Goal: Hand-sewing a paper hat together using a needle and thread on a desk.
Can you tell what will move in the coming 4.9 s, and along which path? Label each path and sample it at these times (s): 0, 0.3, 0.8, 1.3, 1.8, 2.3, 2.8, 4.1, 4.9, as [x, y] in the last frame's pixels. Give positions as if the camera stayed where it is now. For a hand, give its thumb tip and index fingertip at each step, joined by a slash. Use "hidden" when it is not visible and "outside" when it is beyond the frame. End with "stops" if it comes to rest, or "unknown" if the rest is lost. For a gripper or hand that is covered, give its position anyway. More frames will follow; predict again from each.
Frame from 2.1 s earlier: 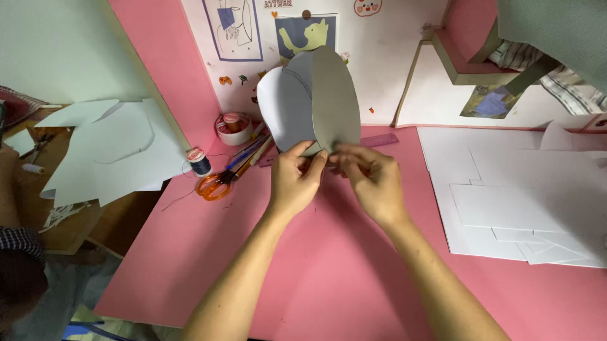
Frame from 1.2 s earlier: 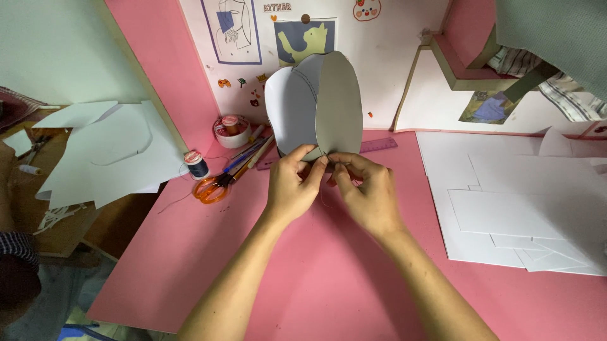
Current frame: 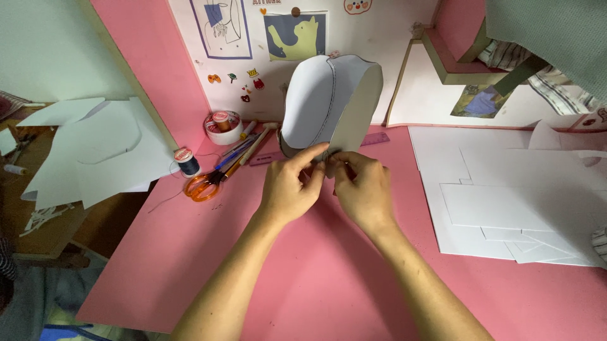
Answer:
sewing needle with thread: hidden hidden hidden hidden [316, 147] [315, 150] [314, 154] [316, 155] [351, 140]
left hand: [319, 166]/[331, 148] [310, 154]/[318, 156] [315, 148]/[315, 149] [320, 147]/[322, 148] [312, 149]/[313, 143] [310, 153]/[314, 146] [312, 153]/[315, 153] [312, 155]/[314, 157] [346, 171]/[350, 152]
right hand: [343, 166]/[330, 160] [325, 173]/[314, 167] [323, 173]/[310, 167] [328, 166]/[315, 164] [328, 161]/[313, 158] [329, 161]/[315, 157] [326, 165]/[312, 162] [331, 167]/[317, 161] [357, 142]/[354, 146]

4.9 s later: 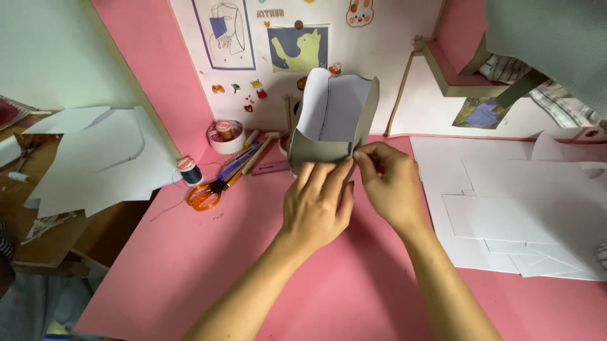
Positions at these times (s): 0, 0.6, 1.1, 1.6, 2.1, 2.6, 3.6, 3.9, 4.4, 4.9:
gray and white paper hat: [334, 123] [336, 146] [344, 159] [341, 160] [338, 159] [339, 160] [341, 161] [340, 161] [340, 159] [341, 156]
sewing needle with thread: [353, 152] [380, 136] [352, 164] [354, 166] [356, 165] [358, 167] [359, 171] [359, 172] [356, 172] [348, 170]
left hand: [348, 182]/[352, 164] [342, 179]/[315, 128] [351, 181]/[352, 178] [354, 180]/[348, 166] [357, 180]/[353, 167] [355, 185]/[351, 174] [355, 185]/[350, 177] [355, 185]/[350, 177] [354, 187]/[349, 177] [350, 181]/[343, 172]
right hand: [359, 153]/[356, 157] [393, 130]/[382, 137] [362, 150]/[353, 149] [359, 161]/[361, 143] [365, 148]/[362, 145] [364, 151]/[358, 150] [364, 153]/[358, 151] [364, 156]/[357, 151] [360, 159]/[352, 151] [352, 165]/[344, 161]

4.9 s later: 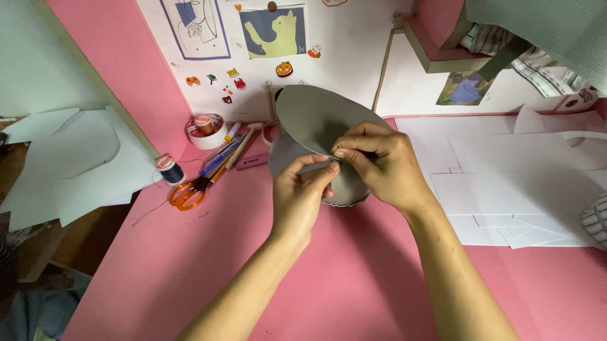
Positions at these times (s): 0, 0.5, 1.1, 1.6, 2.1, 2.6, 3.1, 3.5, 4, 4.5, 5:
gray and white paper hat: [326, 142] [322, 149] [327, 147] [326, 147] [320, 148] [319, 146] [319, 146] [321, 155] [319, 156] [316, 157] [315, 159]
left hand: [337, 168]/[329, 159] [334, 165]/[334, 164] [333, 167]/[334, 166] [330, 163]/[328, 166] [327, 166]/[329, 170] [328, 171]/[331, 170] [325, 175]/[329, 162] [325, 176]/[334, 172] [322, 176]/[333, 168] [323, 176]/[337, 166] [339, 175]/[344, 167]
right hand: [338, 151]/[329, 147] [337, 148]/[332, 151] [335, 148]/[332, 155] [328, 151]/[333, 161] [331, 153]/[332, 154] [329, 152]/[327, 153] [337, 166]/[336, 161] [333, 181]/[353, 162] [336, 187]/[353, 171] [359, 181]/[359, 157] [367, 167]/[363, 169]

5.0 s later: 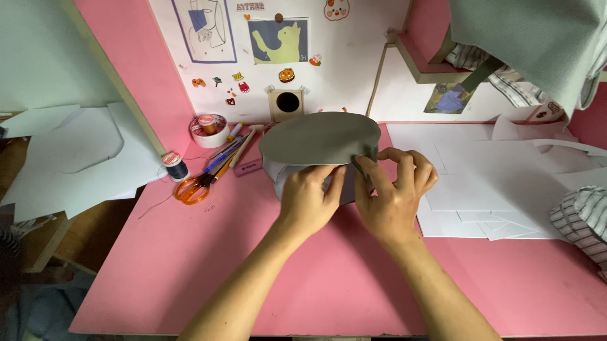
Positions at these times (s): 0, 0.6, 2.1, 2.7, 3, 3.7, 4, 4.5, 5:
gray and white paper hat: [320, 155] [319, 165] [308, 175] [313, 180] [320, 181] [324, 183] [323, 180] [347, 147] [313, 167]
sewing needle with thread: hidden hidden hidden [296, 204] [306, 219] [327, 231] hidden hidden hidden
left hand: [341, 170]/[346, 162] [324, 169]/[343, 150] [349, 160]/[338, 176] [301, 206]/[276, 231] [304, 220]/[282, 249] [340, 218]/[326, 198] [349, 197]/[341, 186] [328, 150]/[328, 189] [303, 204]/[284, 209]
right hand: [366, 163]/[362, 164] [378, 159]/[375, 159] [371, 171]/[362, 153] [364, 168]/[362, 162] [382, 162]/[376, 164] [366, 180]/[383, 149] [364, 178]/[388, 141] [341, 184]/[383, 142] [364, 170]/[351, 155]

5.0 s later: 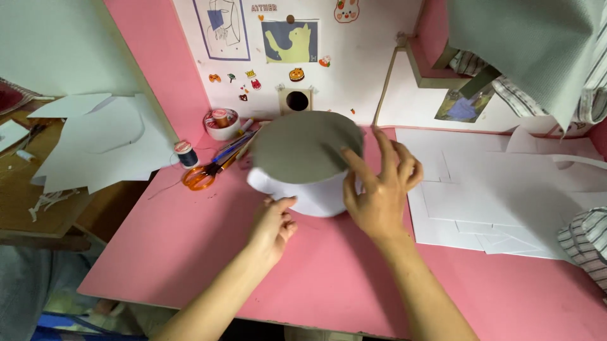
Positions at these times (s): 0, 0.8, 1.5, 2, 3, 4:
gray and white paper hat: [306, 161] [291, 172] [302, 170] [367, 180] stops
sewing needle with thread: hidden [258, 213] hidden hidden [300, 191] [298, 193]
left hand: [298, 197]/[281, 201] [255, 220]/[257, 215] [264, 197]/[235, 159] [310, 189]/[305, 189] [302, 199]/[293, 208] [300, 200]/[298, 214]
right hand: [356, 168]/[343, 152] [285, 233]/[273, 223] [325, 191]/[325, 181] [348, 194]/[350, 184] [364, 234]/[363, 229] [366, 220]/[364, 218]

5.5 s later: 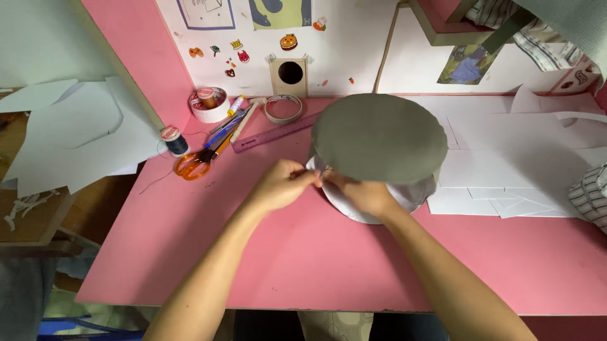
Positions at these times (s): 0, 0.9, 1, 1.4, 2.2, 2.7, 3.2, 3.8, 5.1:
sewing needle with thread: [319, 172] [317, 175] [319, 176] [322, 177] [325, 192] [334, 193] [339, 184] [333, 182] hidden
left hand: [316, 177]/[317, 186] [321, 180]/[312, 182] [320, 182]/[314, 183] [324, 182]/[314, 186] [326, 193]/[321, 189] [334, 196]/[329, 196] [340, 187]/[337, 188] [334, 182]/[326, 179] [338, 189]/[341, 196]
right hand: [372, 189]/[368, 194] [329, 164]/[326, 177] [330, 165]/[328, 179] [328, 169]/[334, 181] [324, 165]/[325, 175] [321, 164]/[326, 175] [331, 149]/[342, 169] [333, 160]/[348, 158] [328, 171]/[331, 177]

